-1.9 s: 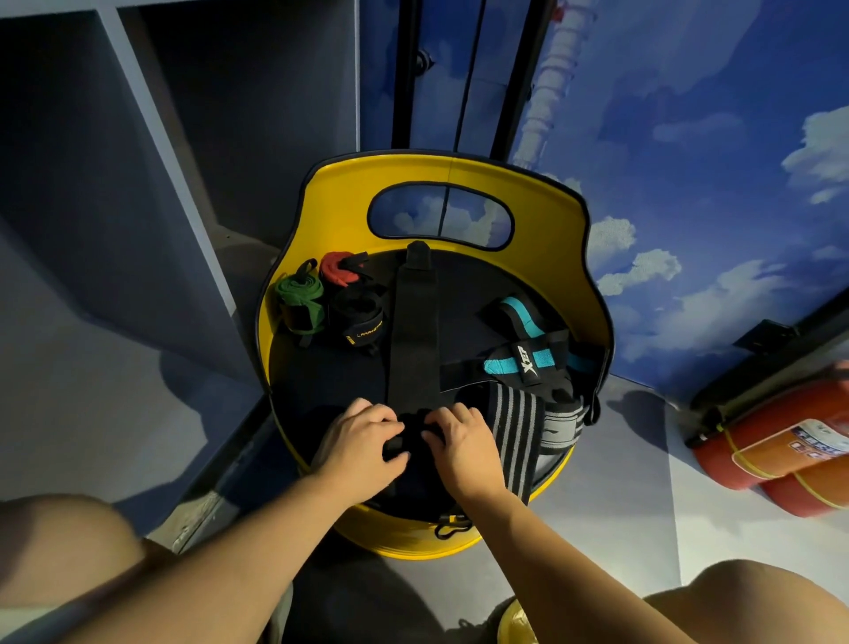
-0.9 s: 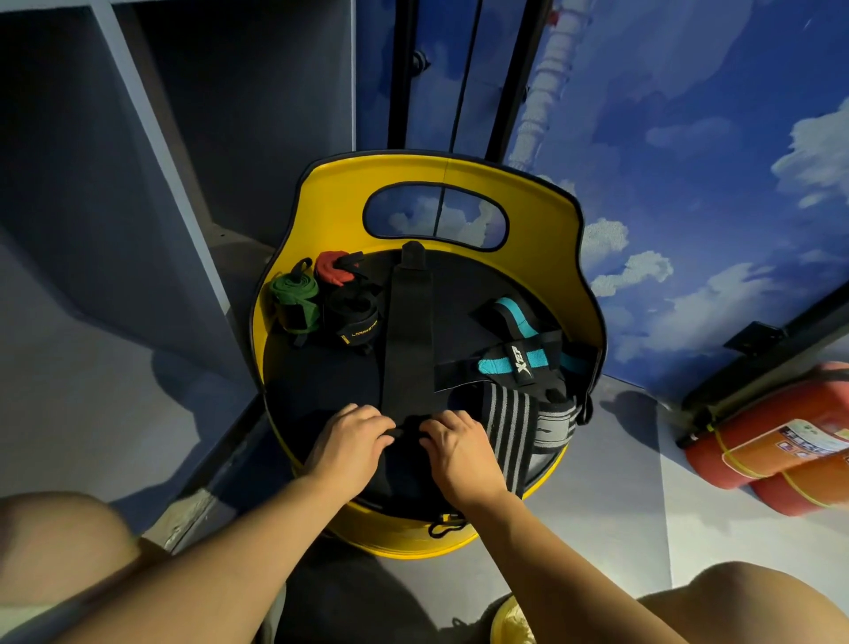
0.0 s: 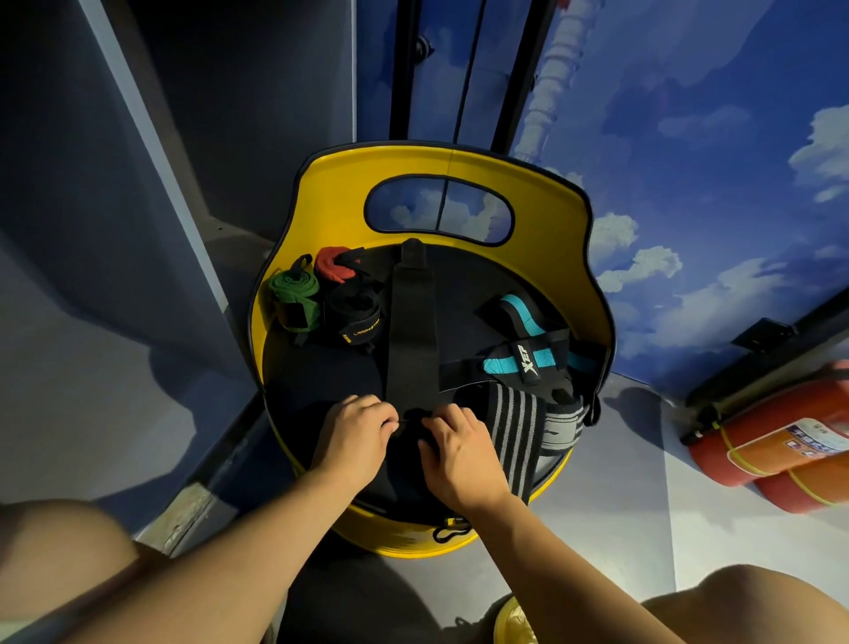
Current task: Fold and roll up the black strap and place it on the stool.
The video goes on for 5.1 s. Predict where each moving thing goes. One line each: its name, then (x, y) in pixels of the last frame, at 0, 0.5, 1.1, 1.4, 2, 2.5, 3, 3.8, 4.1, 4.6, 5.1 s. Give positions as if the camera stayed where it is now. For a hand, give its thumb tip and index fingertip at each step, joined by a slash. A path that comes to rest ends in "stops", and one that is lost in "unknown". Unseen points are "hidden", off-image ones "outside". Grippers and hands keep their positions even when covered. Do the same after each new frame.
black wrist strap: (413, 365) (412, 372) (411, 366) (410, 372) (413, 367) (413, 375) (413, 376) (409, 387) (407, 386) (408, 382) (408, 398)
left hand: (390, 424)/(393, 420) (388, 433)/(395, 417) (389, 414)/(392, 414) (383, 437)/(389, 419) (383, 414)/(388, 410) (390, 436)/(392, 410) (387, 418)/(384, 402) (389, 437)/(380, 422) (387, 419)/(376, 415) (397, 420)/(384, 401) (383, 437)/(380, 413)
right hand: (426, 435)/(424, 425) (431, 443)/(429, 425) (430, 429)/(423, 407) (429, 434)/(427, 416) (428, 416)/(430, 413) (428, 439)/(425, 412) (428, 426)/(429, 405) (431, 448)/(434, 419) (428, 428)/(432, 406) (425, 423)/(430, 404) (431, 438)/(430, 414)

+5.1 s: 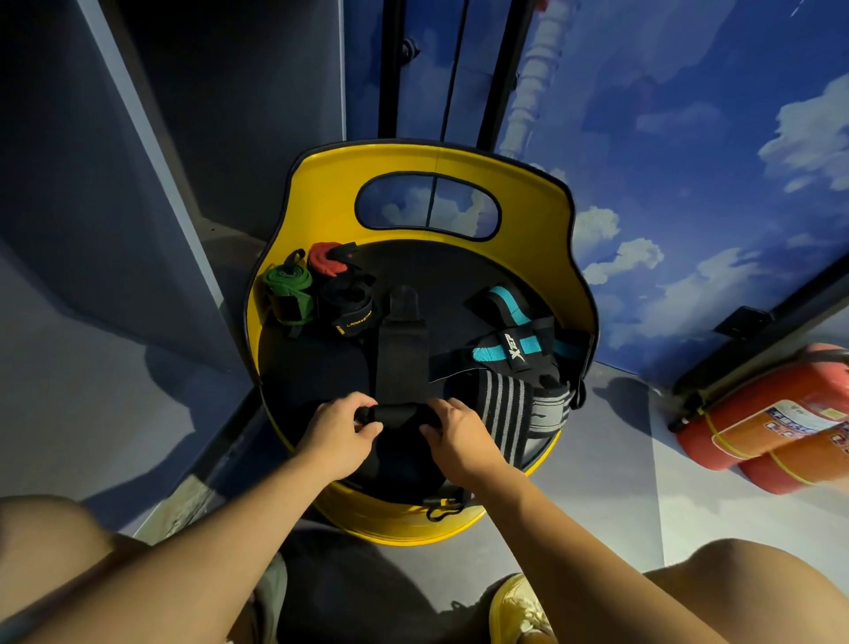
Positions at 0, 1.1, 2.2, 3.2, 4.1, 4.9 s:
black wrist strap: (401, 385) (399, 388) (400, 381) (402, 373) (396, 386) (429, 284)
left hand: (377, 423)/(374, 400) (377, 424)/(373, 396) (384, 409)/(368, 383) (384, 382)/(373, 369) (379, 370)/(366, 401) (412, 297)/(404, 267)
right hand: (424, 423)/(422, 400) (422, 428)/(421, 398) (419, 421)/(425, 383) (417, 400)/(426, 380) (409, 372)/(417, 399) (446, 299)/(462, 269)

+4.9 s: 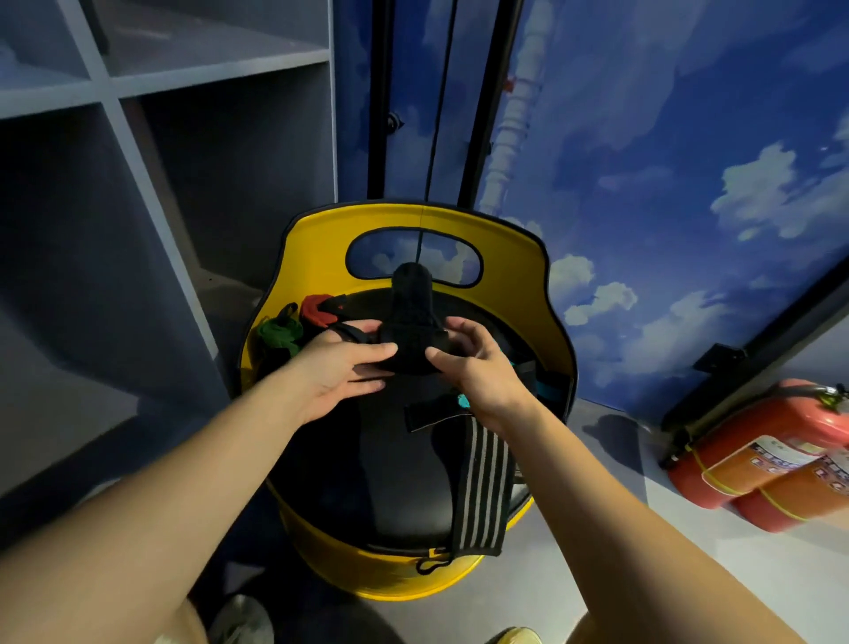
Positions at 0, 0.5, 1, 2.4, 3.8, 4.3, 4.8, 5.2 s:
black wrist strap: (411, 339) (417, 317) (433, 332) (434, 338) (411, 329) (419, 322) stops
left hand: (395, 352)/(388, 322) (398, 349)/(379, 293) (427, 366)/(409, 312) (418, 373)/(408, 329) (388, 328)/(391, 323) (395, 327)/(395, 307) (410, 340)/(411, 310) (408, 323)/(411, 316)
right hand: (427, 353)/(442, 324) (434, 345)/(443, 300) (458, 297)/(463, 293) (459, 288)/(462, 284) (418, 329)/(446, 336) (448, 338)/(432, 333) (440, 315)/(429, 322) (436, 317)/(423, 322)

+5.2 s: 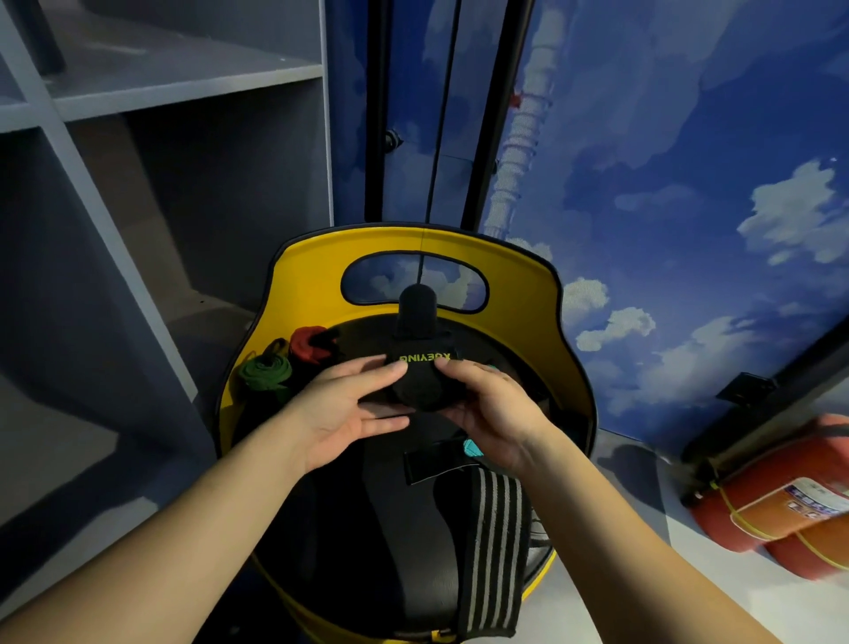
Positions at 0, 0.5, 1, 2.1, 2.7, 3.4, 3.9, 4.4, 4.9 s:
black wrist strap: (421, 369) (430, 400) (405, 382) (412, 365) (398, 361) (368, 416) (374, 447) (374, 444) (393, 391)
left hand: (406, 374)/(410, 361) (409, 411)/(413, 388) (389, 386)/(382, 361) (408, 370)/(398, 346) (395, 366)/(379, 343) (353, 445)/(343, 402) (360, 473)/(351, 441) (360, 471)/(350, 439) (387, 406)/(366, 388)
right hand: (439, 365)/(424, 367) (447, 343)/(443, 345) (456, 346)/(426, 350) (423, 357)/(421, 356) (405, 367)/(423, 354) (360, 445)/(383, 406) (364, 475)/(386, 438) (364, 475)/(385, 434) (391, 407)/(405, 375)

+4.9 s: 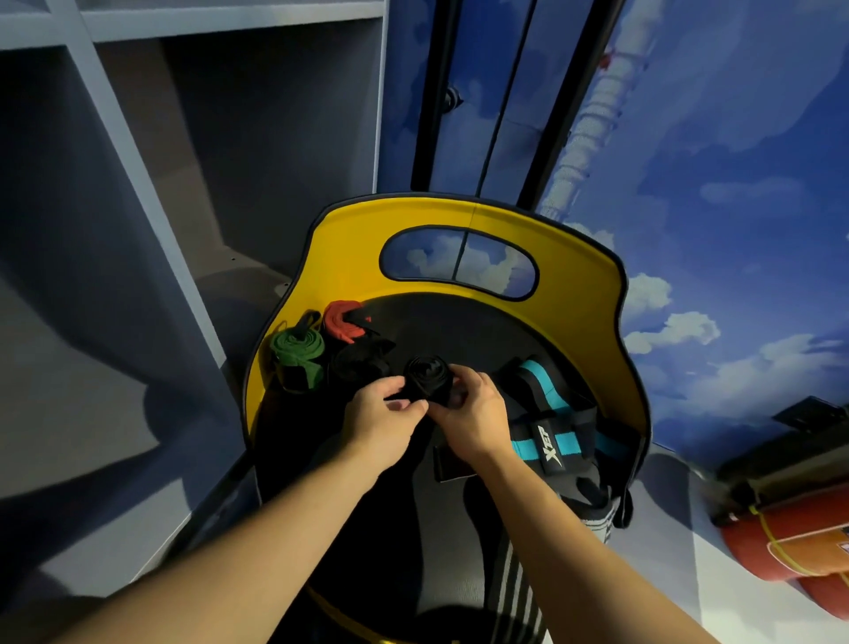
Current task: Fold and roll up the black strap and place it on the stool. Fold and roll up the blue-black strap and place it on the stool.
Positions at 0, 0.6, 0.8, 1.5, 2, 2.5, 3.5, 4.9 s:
black wrist strap: (428, 380) (414, 359) (412, 360) stops
blue-black wrist strap: (549, 446) (549, 446) (549, 446) (549, 446) (549, 446) (549, 446) (549, 443) (548, 402)
left hand: (423, 398)/(401, 375) (418, 397)/(399, 363) (419, 392)/(399, 365) (410, 392)/(404, 369) (440, 431)/(449, 426) (475, 462)/(477, 454) (510, 454)/(504, 442) (519, 378)/(506, 361)
right hand: (427, 400)/(445, 366) (415, 380)/(427, 348) (419, 386)/(424, 342) (439, 387)/(440, 350) (463, 434)/(457, 434) (515, 466)/(508, 468) (543, 438)/(543, 413) (557, 365)/(551, 363)

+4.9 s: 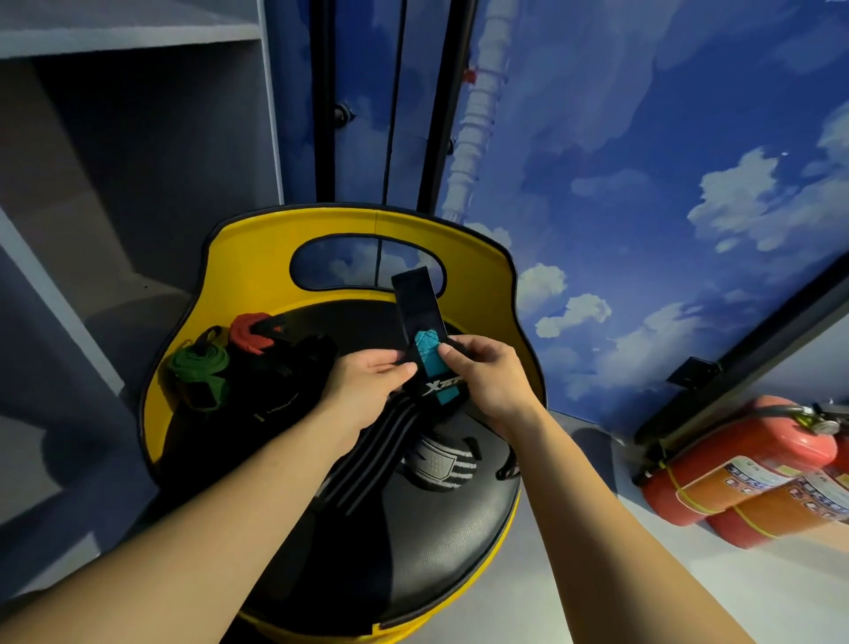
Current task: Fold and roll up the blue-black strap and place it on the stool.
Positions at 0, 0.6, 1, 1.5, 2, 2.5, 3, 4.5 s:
blue-black wrist strap: (439, 382) (482, 273) outside hidden (305, 420) (305, 437) (287, 454) (272, 457)
left hand: (412, 365)/(402, 352) (460, 182)/(457, 176) outside unknown
right hand: (441, 348)/(437, 347) (514, 176)/(505, 173) outside unknown

